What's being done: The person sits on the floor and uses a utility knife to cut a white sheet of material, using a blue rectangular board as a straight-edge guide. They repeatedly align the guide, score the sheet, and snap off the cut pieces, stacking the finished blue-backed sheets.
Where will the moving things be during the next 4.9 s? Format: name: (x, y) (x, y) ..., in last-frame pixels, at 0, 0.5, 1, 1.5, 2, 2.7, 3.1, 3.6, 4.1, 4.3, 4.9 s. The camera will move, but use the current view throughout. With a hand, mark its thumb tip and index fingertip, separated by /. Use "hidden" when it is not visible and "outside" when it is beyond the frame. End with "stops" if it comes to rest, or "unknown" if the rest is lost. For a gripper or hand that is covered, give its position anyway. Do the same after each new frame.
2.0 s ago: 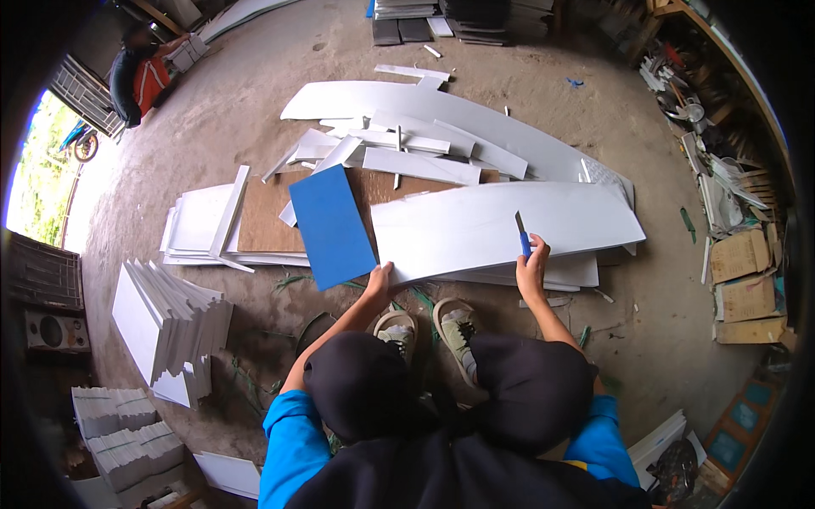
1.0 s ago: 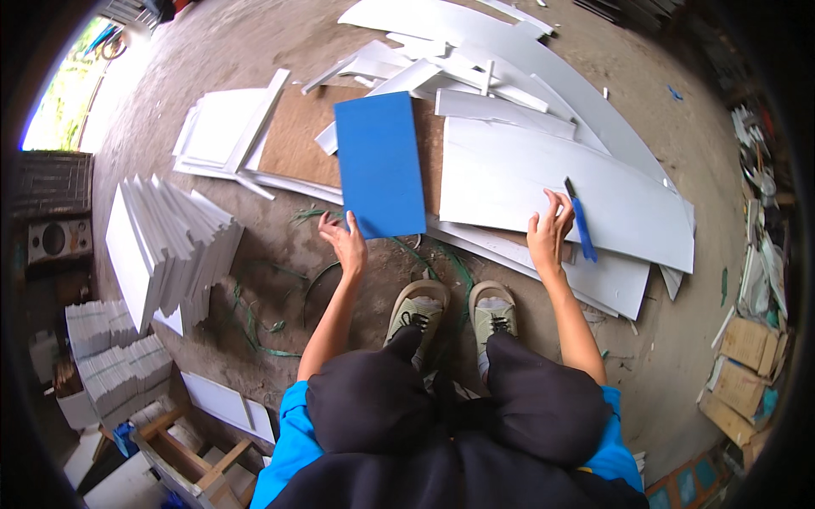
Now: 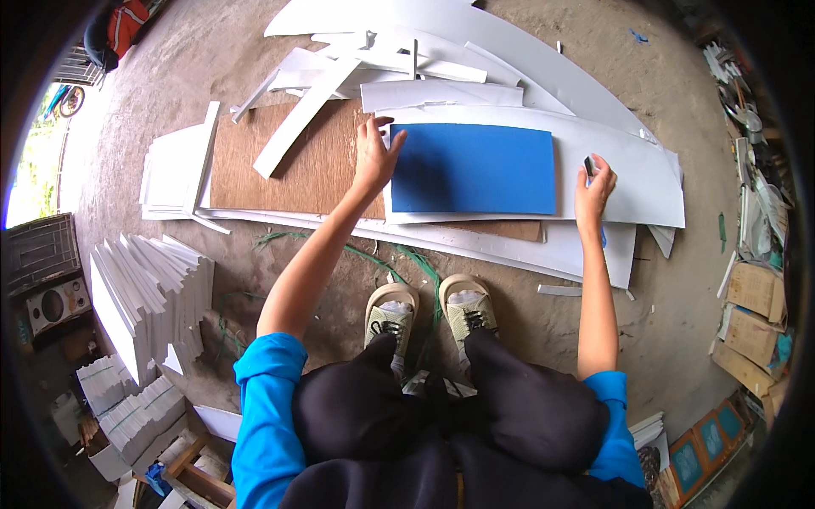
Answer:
left hand: (401, 135)/(386, 120) (385, 186)/(385, 165) (392, 197)/(386, 171) (393, 197)/(387, 167) (394, 195)/(390, 167) (406, 225)/(401, 186) (403, 223)/(400, 185) (402, 223)/(399, 187) (486, 223)/(485, 166) (517, 212)/(510, 162) (403, 169)/(381, 171)
right hand: (579, 171)/(595, 156) (538, 164)/(555, 143) (539, 167)/(553, 145) (538, 169)/(552, 145) (538, 169)/(552, 144) (535, 176)/(547, 150) (531, 175)/(546, 150) (529, 175)/(543, 151) (527, 175)/(543, 151) (528, 174)/(544, 150) (542, 175)/(555, 150)

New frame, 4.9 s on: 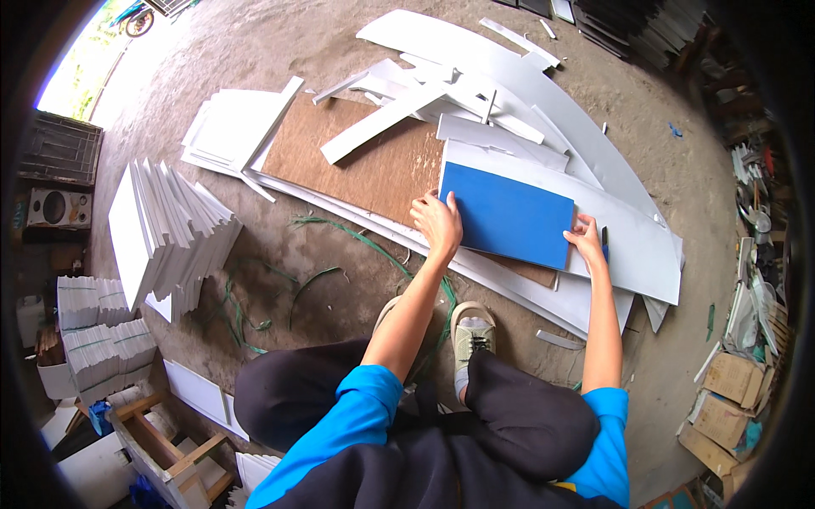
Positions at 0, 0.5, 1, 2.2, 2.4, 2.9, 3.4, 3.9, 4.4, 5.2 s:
blue rectangular board: (507, 214) (464, 216) stops
blue utility knife: (605, 248) (605, 248) (605, 248) (564, 245) (557, 248) (539, 216) (539, 208) (531, 240) (525, 282) (540, 209)
long white foam sheet: (567, 216) (541, 221) (549, 225) stops
left hand: (452, 196)/(431, 193) (404, 198)/(385, 196) (512, 221)/(519, 205) unknown
right hand: (563, 234)/(579, 216) (523, 228)/(541, 218) (521, 228)/(536, 221) (560, 245)/(549, 257) (549, 247)/(540, 249) (533, 227)/(545, 215) (534, 212)/(542, 208) (527, 240)/(526, 240) (516, 292)/(521, 288) (532, 213)/(536, 214)

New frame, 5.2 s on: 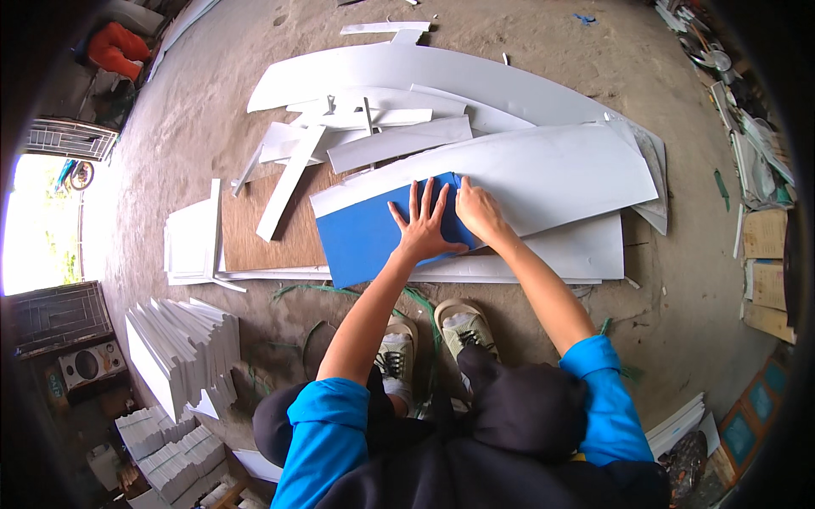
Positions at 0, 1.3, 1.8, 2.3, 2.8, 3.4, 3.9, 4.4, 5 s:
blue rectangular board: (395, 230) (391, 229) (394, 229) (389, 208) (390, 205) (387, 204) stops
blue utility knife: (460, 185) (491, 259) (489, 227) (482, 207) (481, 208) (479, 209) (486, 198) (452, 162) (460, 193)
left hand: (464, 253)/(445, 188) (458, 247)/(443, 187) (349, 253)/(316, 251) (347, 231)/(307, 232) (350, 228)/(307, 230) (351, 228)/(306, 228) (428, 155)/(423, 146) (434, 155)/(429, 152) (435, 150)/(429, 155)
right hand: (459, 190)/(467, 187) (492, 262)/(498, 259) (483, 225)/(479, 227) (478, 205)/(469, 202) (477, 206)/(468, 202) (477, 207)/(467, 201) (480, 193)/(479, 198) (454, 173)/(463, 160) (466, 204)/(467, 199)

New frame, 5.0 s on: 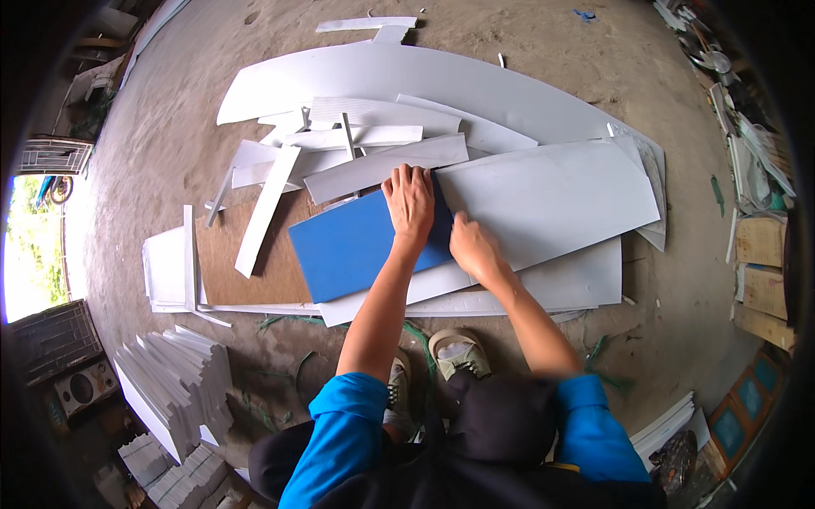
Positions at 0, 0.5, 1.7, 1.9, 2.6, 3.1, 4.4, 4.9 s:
blue rectangular board: (371, 237) (374, 234) (368, 239) (373, 235) (372, 236) (377, 239) (265, 227) (258, 232)
blue utility knife: (455, 219) (460, 196) (473, 229) (446, 184) (468, 240) (475, 287) (527, 265) (541, 249)
left hand: (427, 171)/(420, 176) (427, 169)/(420, 176) (419, 169)/(414, 175) (424, 167)/(420, 176) (430, 166)/(420, 173) (427, 165)/(417, 172) (336, 238)/(338, 208) (446, 211)/(424, 173)
right hand: (461, 232)/(463, 225) (460, 208)/(470, 199) (475, 240)/(484, 239) (450, 195)/(459, 187) (465, 235)/(470, 232) (478, 299)/(484, 295) (522, 255)/(514, 259) (533, 264)/(549, 223)

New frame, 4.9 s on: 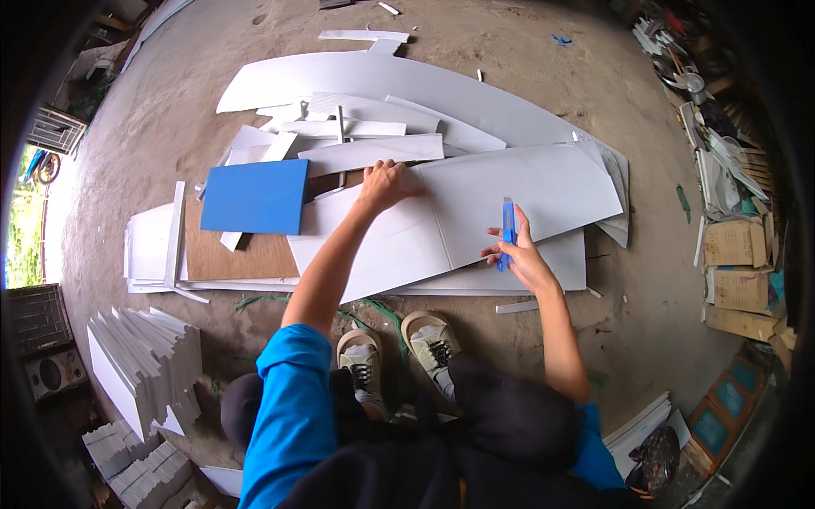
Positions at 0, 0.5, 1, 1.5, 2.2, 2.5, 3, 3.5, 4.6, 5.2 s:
blue utility knife: (508, 229) (556, 208) (526, 229) (496, 235) (463, 224) (446, 218) (434, 209) (433, 204) (417, 210) (422, 225)
long white foam sheet: (458, 213) (473, 199) (450, 161) (460, 180) (433, 185) (424, 186) (426, 181) (425, 183) (417, 181) (414, 163)
left hand: (422, 198)/(404, 165) (456, 192)/(446, 131) (454, 195)/(469, 167) (450, 209)/(460, 185) (403, 201)/(407, 182) (404, 202)/(404, 180) (407, 201)/(404, 182) (409, 204)/(408, 184) (424, 197)/(409, 185) (415, 166)/(397, 145)
right hand: (501, 241)/(515, 208) (558, 241)/(542, 239) (530, 261)/(526, 267) (507, 267)/(509, 255) (476, 253)/(483, 253) (456, 244)/(465, 244) (441, 233)/(454, 232) (439, 227)/(449, 227) (423, 227)/(432, 229) (426, 239)/(436, 240)

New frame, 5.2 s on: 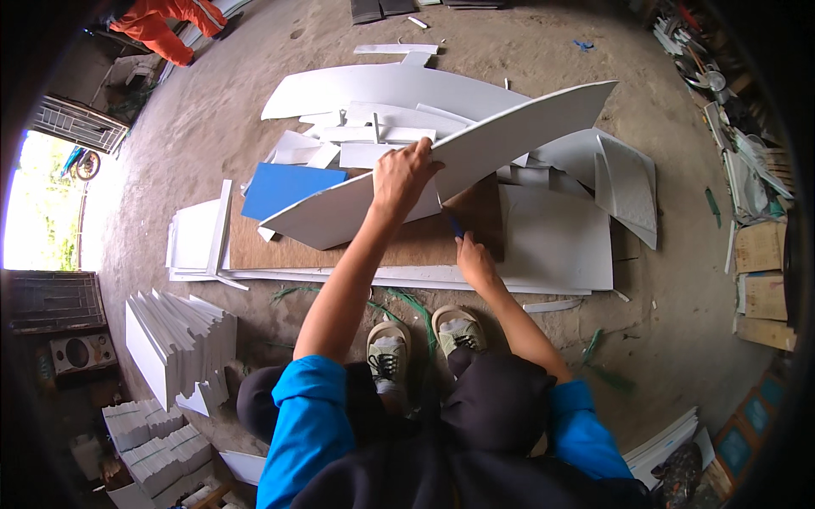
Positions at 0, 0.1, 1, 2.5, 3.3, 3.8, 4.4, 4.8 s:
blue rectangular board: (290, 192) (290, 192) (284, 200) (358, 187) (409, 253) (391, 239) (388, 230) (390, 231)
blue utility knife: (455, 225) (460, 224) (503, 173) (479, 198) stops
long white foam sheet: (448, 168) (518, 130) (503, 118) stops
short white foam panel: hidden (348, 199) (415, 245) (394, 242) (392, 219) (367, 203) (363, 197) (367, 196)
left hand: (444, 166)/(427, 146) (442, 158)/(423, 128) (337, 206)/(311, 182) (292, 249)/(291, 228) (350, 260)/(330, 246) (327, 252)/(317, 239) (332, 255)/(317, 237) (332, 255)/(318, 238)
right hand: (457, 238)/(467, 239) (463, 236)/(471, 238) (474, 191)/(492, 181) (496, 194)/(507, 177) (471, 235)/(478, 217) (452, 219)/(460, 198) (450, 212)/(454, 189) (451, 215)/(454, 194)

